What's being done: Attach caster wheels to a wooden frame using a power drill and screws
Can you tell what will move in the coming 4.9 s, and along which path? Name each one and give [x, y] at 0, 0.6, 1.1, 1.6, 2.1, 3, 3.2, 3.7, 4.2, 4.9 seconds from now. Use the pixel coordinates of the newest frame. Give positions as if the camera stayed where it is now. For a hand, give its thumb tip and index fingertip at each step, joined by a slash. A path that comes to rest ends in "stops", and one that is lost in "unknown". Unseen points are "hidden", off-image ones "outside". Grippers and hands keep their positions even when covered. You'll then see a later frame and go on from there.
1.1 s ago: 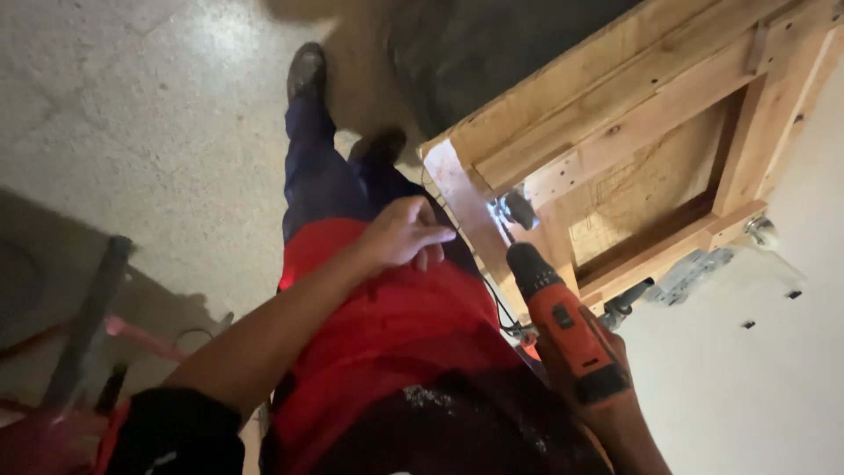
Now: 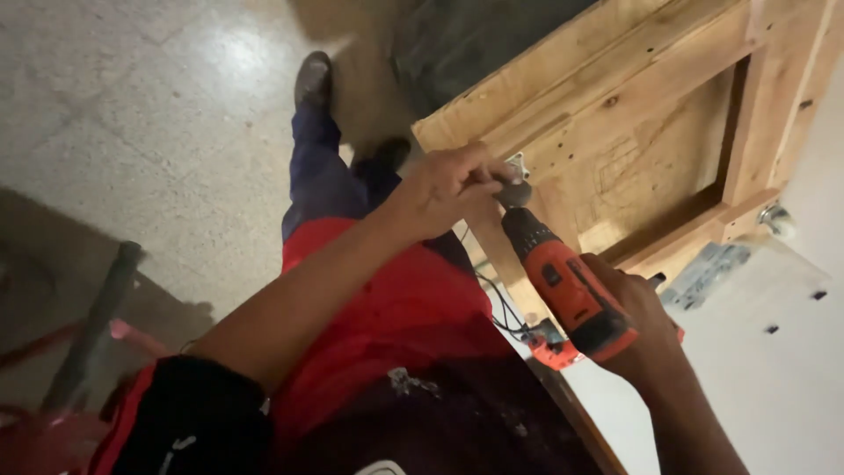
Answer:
orange and black cordless drill: [567, 288] [561, 315] [547, 334] [542, 336] [669, 273] [623, 245] [623, 253] [614, 239] [607, 248] [612, 236]
dark swivel caster wheel: [514, 185] [516, 180] [522, 186] [511, 185] [502, 184] [500, 174] [505, 192] stops
left hand: [504, 189]/[491, 183] [514, 197]/[505, 199] [527, 183]/[510, 196] [560, 171]/[534, 155] [514, 149]/[536, 169] [503, 135]/[504, 146] [469, 179]/[512, 163] [491, 190]/[509, 164] [492, 189]/[510, 166] [501, 185]/[509, 174]
right hand: [556, 306]/[566, 283] [567, 323]/[565, 326] [534, 341]/[546, 338] [553, 330]/[556, 290] [622, 323]/[638, 247] [605, 285]/[605, 283] [614, 294]/[584, 257] [606, 263]/[600, 229] [607, 274]/[600, 244] [633, 263]/[630, 249]

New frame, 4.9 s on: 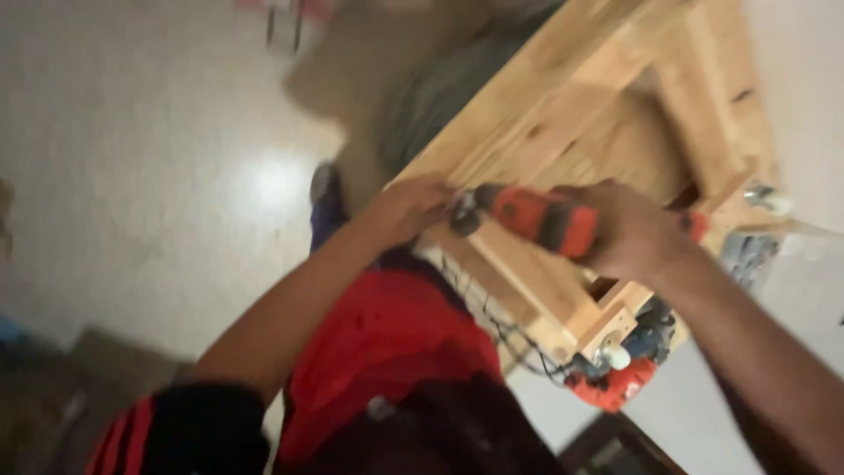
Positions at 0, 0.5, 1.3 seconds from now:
orange and black cordless drill: [543, 219] [762, 364] [718, 280]
dark swivel caster wheel: [464, 214] [490, 197] [472, 224]
left hand: [459, 209]/[465, 199] [466, 226]/[459, 180] [459, 239]/[479, 209]
right hand: [567, 237]/[562, 227] [735, 355]/[730, 354] [705, 266]/[699, 269]

